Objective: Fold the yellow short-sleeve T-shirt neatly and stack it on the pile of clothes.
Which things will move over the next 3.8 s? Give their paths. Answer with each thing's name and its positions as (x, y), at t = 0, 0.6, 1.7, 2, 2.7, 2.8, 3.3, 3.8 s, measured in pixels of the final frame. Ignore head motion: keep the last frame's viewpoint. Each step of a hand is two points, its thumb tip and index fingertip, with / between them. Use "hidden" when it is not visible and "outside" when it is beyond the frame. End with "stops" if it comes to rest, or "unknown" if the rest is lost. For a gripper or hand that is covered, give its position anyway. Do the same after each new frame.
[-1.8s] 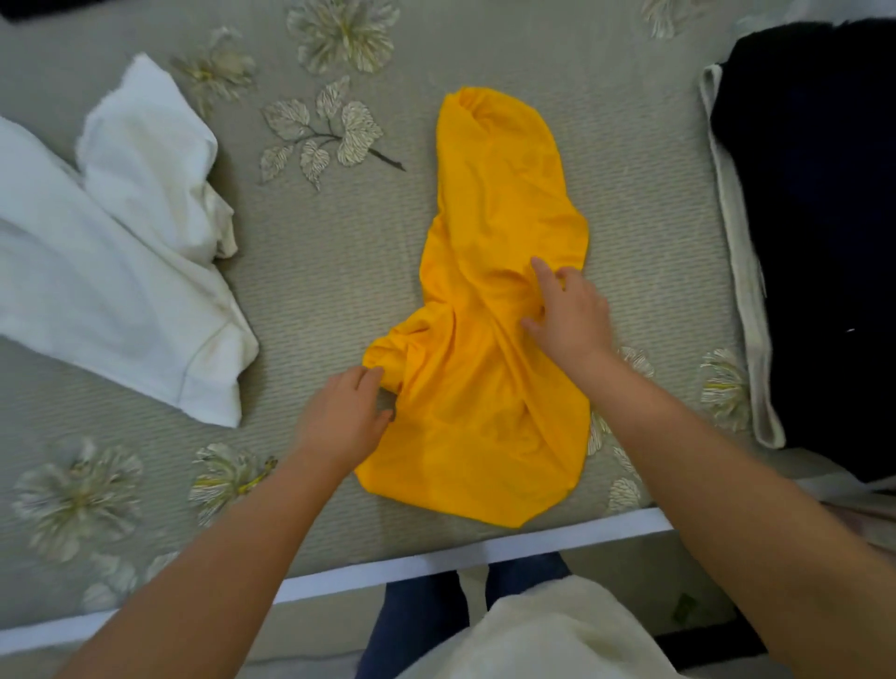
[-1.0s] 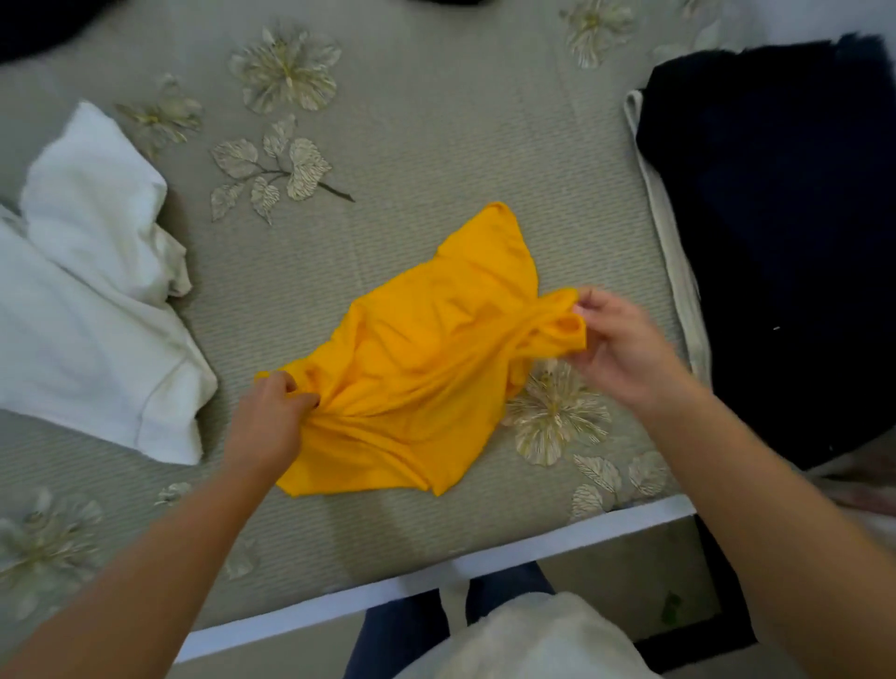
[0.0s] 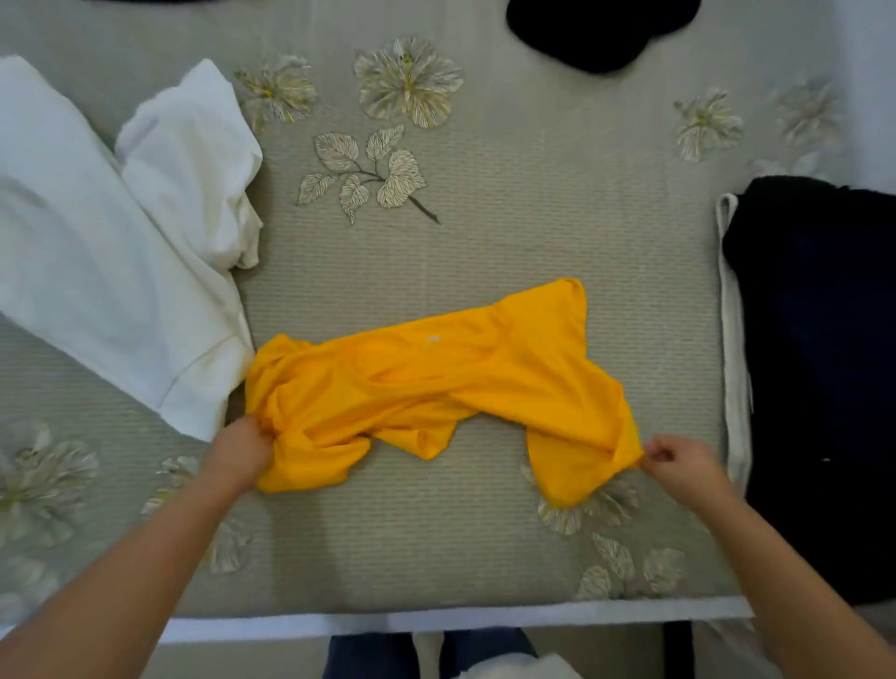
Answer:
yellow short-sleeve T-shirt: (445, 381) (437, 407) hidden hidden hidden outside (573, 370) (515, 268)
left hand: (267, 431)/(260, 438) (326, 401)/(324, 403) unknown
right hand: (638, 464)/(645, 470) (537, 392)/(539, 387) unknown

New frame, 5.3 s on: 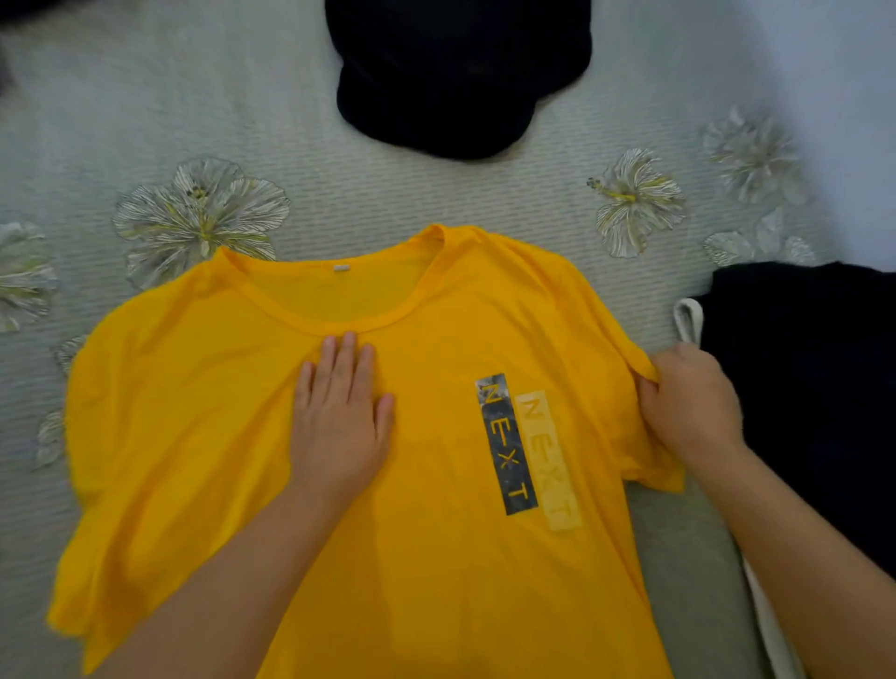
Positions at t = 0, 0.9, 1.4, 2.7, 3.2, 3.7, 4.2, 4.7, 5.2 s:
yellow short-sleeve T-shirt: (399, 511) (398, 533) (416, 555) (490, 508) (419, 555) (348, 589) (291, 609) (265, 604) (219, 615)
left hand: (387, 391)/(361, 349) (395, 394)/(360, 352) (455, 440)/(438, 398) (561, 264)/(539, 223) (438, 378)/(424, 367) (105, 575)/(79, 560) (72, 563)/(102, 549) (59, 630)/(28, 610) outside
right hand: (640, 372)/(653, 389) (496, 494)/(500, 429) (590, 480)/(573, 478) (656, 494)/(640, 468) (548, 526)/(542, 474) (365, 516)/(374, 487) (82, 410)/(84, 397) (213, 431)/(178, 398) (103, 446)/(97, 464)

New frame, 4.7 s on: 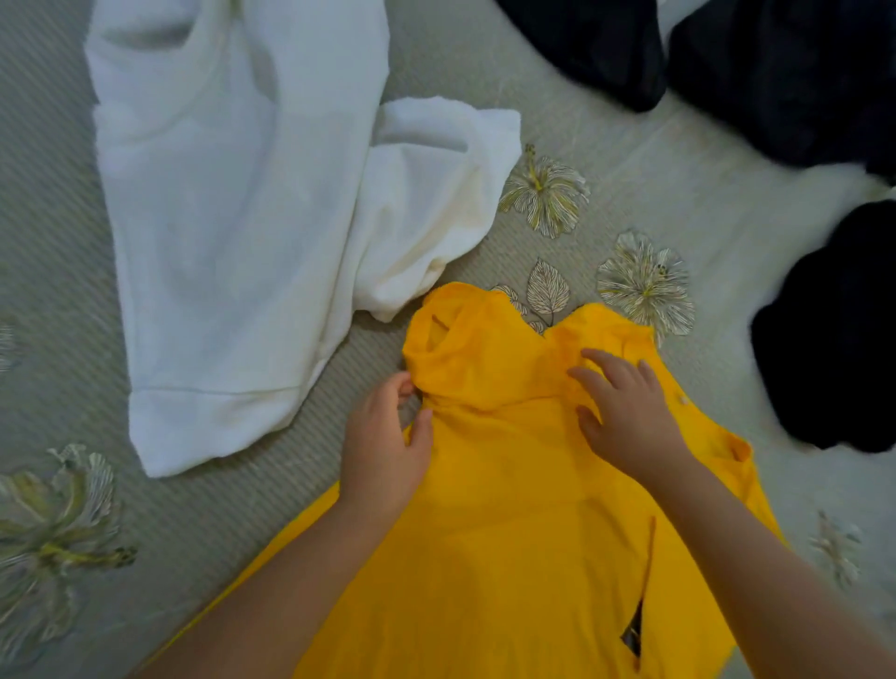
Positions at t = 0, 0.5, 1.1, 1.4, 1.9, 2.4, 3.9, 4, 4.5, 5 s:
yellow short-sleeve T-shirt: (511, 525) (511, 509) (515, 522) (511, 557) (516, 553) (505, 510) (507, 535) (507, 549) (490, 629) outside
left hand: (428, 407)/(412, 372) (416, 337)/(409, 358) (456, 389)/(449, 382) (444, 551)/(464, 542) (446, 459)/(439, 460) (428, 400)/(424, 400) (525, 395)/(523, 333) (538, 402)/(527, 334) outside/(125, 657) outside
right hand: (576, 408)/(568, 364) (511, 338)/(516, 350) (587, 374)/(580, 366) (644, 483)/(609, 463) (588, 453)/(574, 446) (561, 264)/(558, 235) (566, 506)/(581, 471) (538, 586)/(549, 550) outside outside

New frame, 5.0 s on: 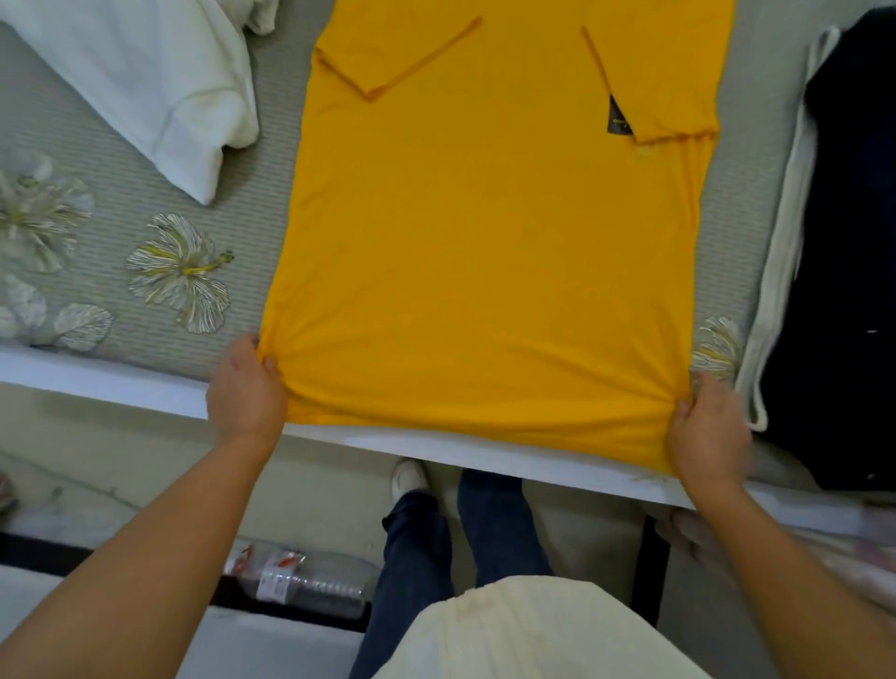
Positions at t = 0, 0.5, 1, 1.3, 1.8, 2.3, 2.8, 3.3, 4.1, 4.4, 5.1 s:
yellow short-sleeve T-shirt: (497, 210) (492, 208) (490, 218) (482, 256) (456, 276) (498, 175) (502, 122) (506, 121) (512, 128) (503, 125) (507, 135)
left hand: (260, 362)/(243, 345) (365, 412)/(372, 366) (278, 395)/(315, 346) (221, 471)/(272, 420) (159, 462)/(207, 383) (224, 80)/(260, 2) outside outside (283, 185)/(286, 205) (247, 174)/(249, 197) (303, 190)/(302, 151)
right hand: (691, 401)/(705, 381) (589, 450)/(568, 396) (649, 447)/(620, 397) (631, 519)/(597, 466) (642, 522)/(645, 455) (798, 164)/(771, 184) (759, 12)/(746, 37) (701, 27)/(727, 11) (676, 278)/(673, 289) (712, 276)/(700, 282) (695, 278)/(717, 278)

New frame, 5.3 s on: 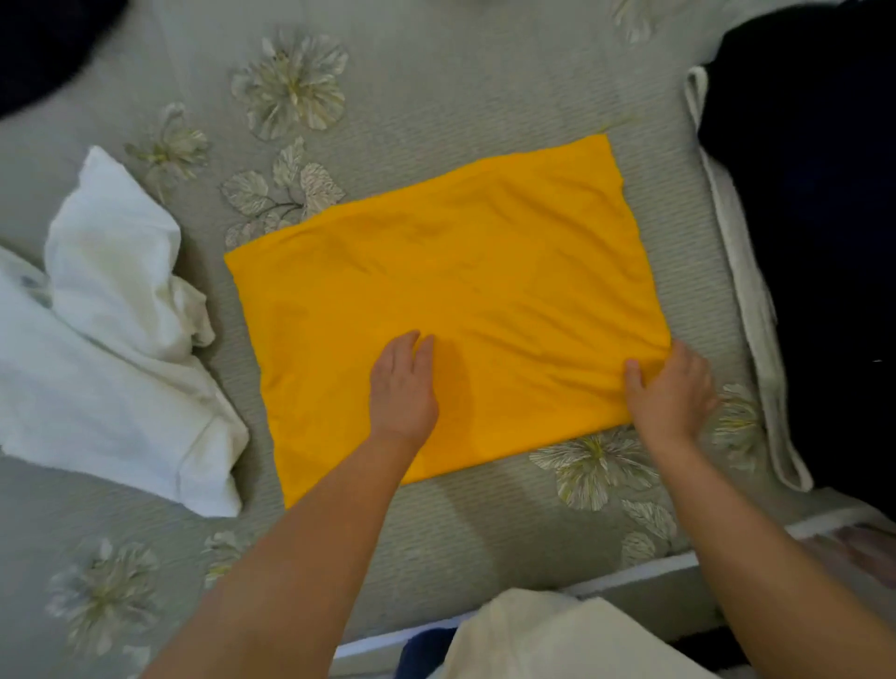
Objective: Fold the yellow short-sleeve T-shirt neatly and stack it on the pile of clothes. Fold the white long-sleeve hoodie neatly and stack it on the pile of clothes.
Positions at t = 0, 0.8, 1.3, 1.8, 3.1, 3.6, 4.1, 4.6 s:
yellow short-sleeve T-shirt: (455, 315) (590, 293) (544, 331) (445, 384) (692, 347) outside outside (829, 225)
left hand: (411, 370)/(416, 325) (596, 168)/(597, 163) (435, 236)/(452, 221) (323, 334)/(325, 318) (538, 224)/(590, 190) outside (741, 247)/(831, 209) (385, 354)/(385, 324)
right hand: (632, 362)/(676, 346) (691, 328)/(696, 335) (613, 408)/(614, 364) (432, 494)/(428, 472) (777, 419)/(799, 339) outside (800, 359)/(884, 319) (502, 385)/(513, 335)

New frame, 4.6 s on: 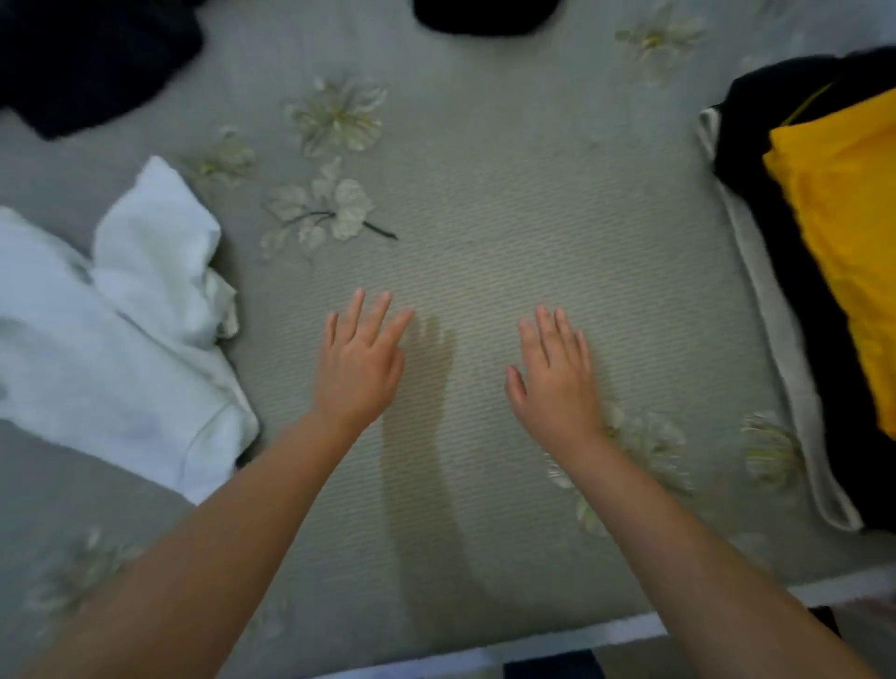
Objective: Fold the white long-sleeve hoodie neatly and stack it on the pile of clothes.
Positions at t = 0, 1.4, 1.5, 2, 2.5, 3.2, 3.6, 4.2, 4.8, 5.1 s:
white long-sleeve sweatshirt: (119, 336) (32, 400) (55, 393) outside hidden hidden hidden hidden outside (57, 243)
left hand: (397, 352)/(399, 325) (82, 473)/(75, 438) (90, 521)/(87, 476) outside unknown
right hand: (514, 393)/(527, 341) (255, 446)/(265, 410) (278, 524)/(276, 463) (275, 430)/(275, 416) unknown

